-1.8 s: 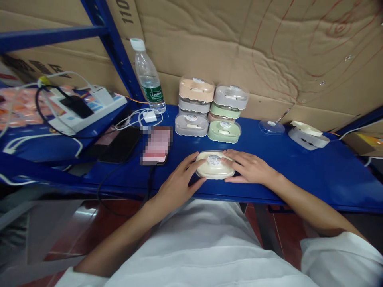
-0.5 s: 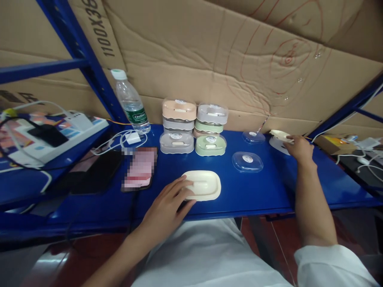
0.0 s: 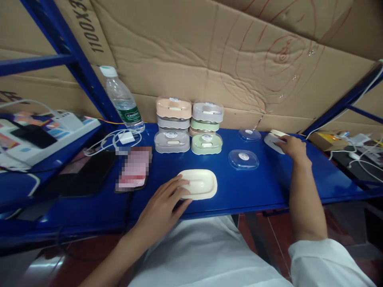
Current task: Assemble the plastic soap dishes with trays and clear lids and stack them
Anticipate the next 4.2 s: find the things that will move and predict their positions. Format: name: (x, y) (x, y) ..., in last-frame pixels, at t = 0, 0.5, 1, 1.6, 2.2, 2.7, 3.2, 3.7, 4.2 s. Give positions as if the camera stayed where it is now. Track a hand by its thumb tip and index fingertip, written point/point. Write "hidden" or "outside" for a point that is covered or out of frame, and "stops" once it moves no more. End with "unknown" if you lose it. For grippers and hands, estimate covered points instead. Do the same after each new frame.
cream soap dish tray: (198, 184) (178, 162) (187, 168) (190, 170) (195, 182) (198, 181) (201, 186) hidden hidden
clear lid with sticker: (243, 159) (243, 159) (243, 159) (243, 159) (243, 159) (241, 158) (199, 182) (203, 171) (172, 134)
gray slotted soap dish: (275, 143) (227, 144) (189, 194) (217, 155) (194, 181) (198, 181) (199, 187) (203, 176) (172, 139)
left hand: (189, 200)/(189, 198) (167, 186)/(168, 181) (174, 188)/(176, 182) (180, 191)/(181, 187) (190, 196)/(192, 188) (188, 197)/(190, 180) (193, 201)/(188, 173) (190, 199)/(187, 173) (188, 198)/(189, 176)
right hand: (276, 142)/(279, 142) (236, 158)/(233, 149) (209, 201)/(197, 192) (226, 164)/(222, 161) (208, 203)/(199, 188) (245, 170)/(238, 149) (209, 202)/(197, 174) (212, 190)/(204, 162) (178, 152)/(175, 127)

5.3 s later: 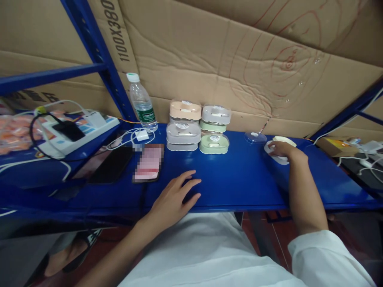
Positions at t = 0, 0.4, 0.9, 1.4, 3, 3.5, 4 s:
gray slotted soap dish: (239, 166) (222, 175) (215, 189) (208, 182) (196, 168) (211, 188) (206, 183)
cream soap dish tray: (285, 141) (285, 141) (285, 141) (285, 141) hidden (257, 154) (225, 170)
clear lid with sticker: (256, 137) (256, 137) (251, 138) (247, 145) (218, 162) stops
left hand: (197, 193)/(201, 182) (199, 200)/(204, 178) (203, 207)/(209, 194) (198, 195)/(202, 180) (186, 184)/(190, 177) (197, 201)/(204, 198) (196, 197)/(202, 194)

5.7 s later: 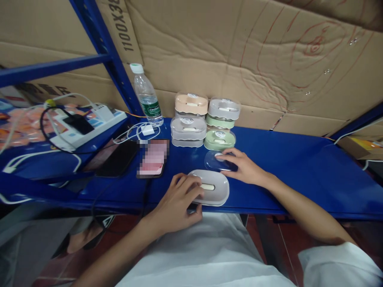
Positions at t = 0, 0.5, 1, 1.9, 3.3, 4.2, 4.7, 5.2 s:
gray slotted soap dish: (209, 187) (205, 184) (205, 185) (220, 133) stops
clear lid with sticker: (220, 161) (205, 176) (204, 177) (220, 127) stops
clear lid with sticker: (225, 104) (225, 104) (225, 104) (225, 104) (246, 126) (247, 133) (247, 133) hidden
gray slotted soap dish: (224, 110) (224, 110) (224, 110) (224, 110) (224, 110) (221, 108) (254, 114) (246, 126)
cream soap dish tray: hidden hidden hidden hidden (223, 119) (220, 115) (251, 120) (248, 135)
left hand: (196, 202)/(201, 198) (200, 195)/(197, 176) (203, 195)/(197, 167) (187, 141)/(186, 129) (186, 141)/(188, 131) stops
right hand: (221, 172)/(216, 158) (212, 196)/(201, 178) (215, 199)/(199, 180) (224, 141)/(220, 126) (251, 131)/(251, 127) (225, 110)/(225, 111) (257, 118)/(257, 118) (250, 126)/(249, 125)

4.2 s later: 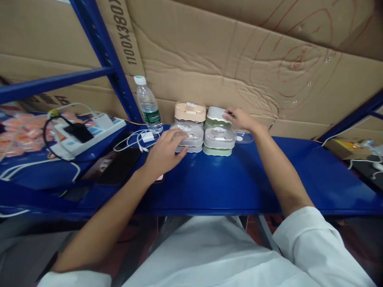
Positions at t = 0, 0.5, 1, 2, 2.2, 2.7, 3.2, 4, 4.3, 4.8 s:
gray slotted soap dish: (218, 115) (248, 120) (242, 131) (267, 139) stops
cream soap dish tray: (218, 121) (246, 125) (244, 139) (242, 136) stops
peach slotted soap dish: (190, 112) (190, 112) (190, 112) (190, 112) (189, 113) (185, 110) (210, 132) (216, 144) (224, 144) (251, 129)
clear lid with sticker: (191, 106) (191, 106) (191, 106) (191, 106) (189, 107) (186, 103) (279, 128) hidden hidden hidden
cream soap dish tray: hidden hidden hidden hidden hidden hidden (213, 132) (218, 146) (221, 157) (227, 175)
left hand: (186, 146)/(188, 137) (187, 147)/(189, 137) (187, 148)/(189, 137) (187, 148)/(189, 136) (187, 146)/(188, 135) (182, 121)/(166, 98) (210, 140)/(202, 118) (220, 157)/(214, 128) (222, 163)/(215, 129) (225, 185)/(227, 151)
right hand: (222, 117)/(221, 117) (252, 123)/(252, 124) (246, 131)/(244, 130) (219, 121)/(213, 113) (190, 117)/(188, 100) (193, 107)/(189, 99) (278, 127)/(280, 124) (223, 162)/(218, 142) (238, 155)/(229, 149) (259, 133)/(254, 131)

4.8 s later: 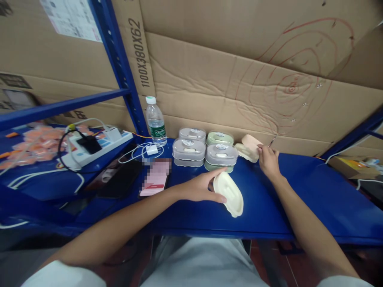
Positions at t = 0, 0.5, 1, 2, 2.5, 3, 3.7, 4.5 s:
gray slotted soap dish: (221, 155) (221, 155) (221, 155) (224, 152) (224, 171) (226, 174) (243, 157) (248, 166)
clear lid with sticker: (221, 150) (221, 150) (221, 150) (224, 147) (251, 151) (272, 169) (275, 173) (280, 179)
cream soap dish tray: (229, 193) (231, 201) (240, 186) (250, 176) stops
left hand: (226, 203)/(229, 167) (223, 213)/(225, 183) (222, 197)/(226, 176) (224, 172)/(217, 159) (227, 183)/(228, 169) (227, 185)/(226, 176) (227, 181)/(224, 165) (227, 188)/(225, 164)
right hand: (260, 149)/(256, 147) (254, 152)/(248, 146) (251, 195)/(242, 190) (225, 167)/(224, 139) (259, 156)/(248, 142) (268, 178)/(264, 166) (245, 166)/(242, 160) (227, 186)/(220, 168)

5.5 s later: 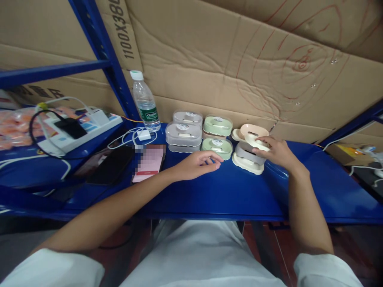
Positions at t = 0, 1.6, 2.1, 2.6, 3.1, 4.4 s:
cream soap dish tray: hidden hidden hidden (212, 185) (208, 179) (231, 153)
clear lid with sticker: (184, 131) (218, 156) (313, 138) (304, 143) (289, 152) (289, 152)
gray slotted soap dish: (184, 136) (218, 163) (214, 168) (216, 168) (206, 134) (221, 166)
cream soap dish tray: (256, 143) (244, 144) stops
left hand: (222, 167)/(223, 164) (217, 179)/(220, 141) (211, 181)/(216, 168) (217, 177)/(219, 173) (206, 142)/(207, 138) (217, 154)/(218, 153)
right hand: (251, 150)/(253, 142) (226, 172)/(220, 152) (302, 134)/(313, 134) unknown

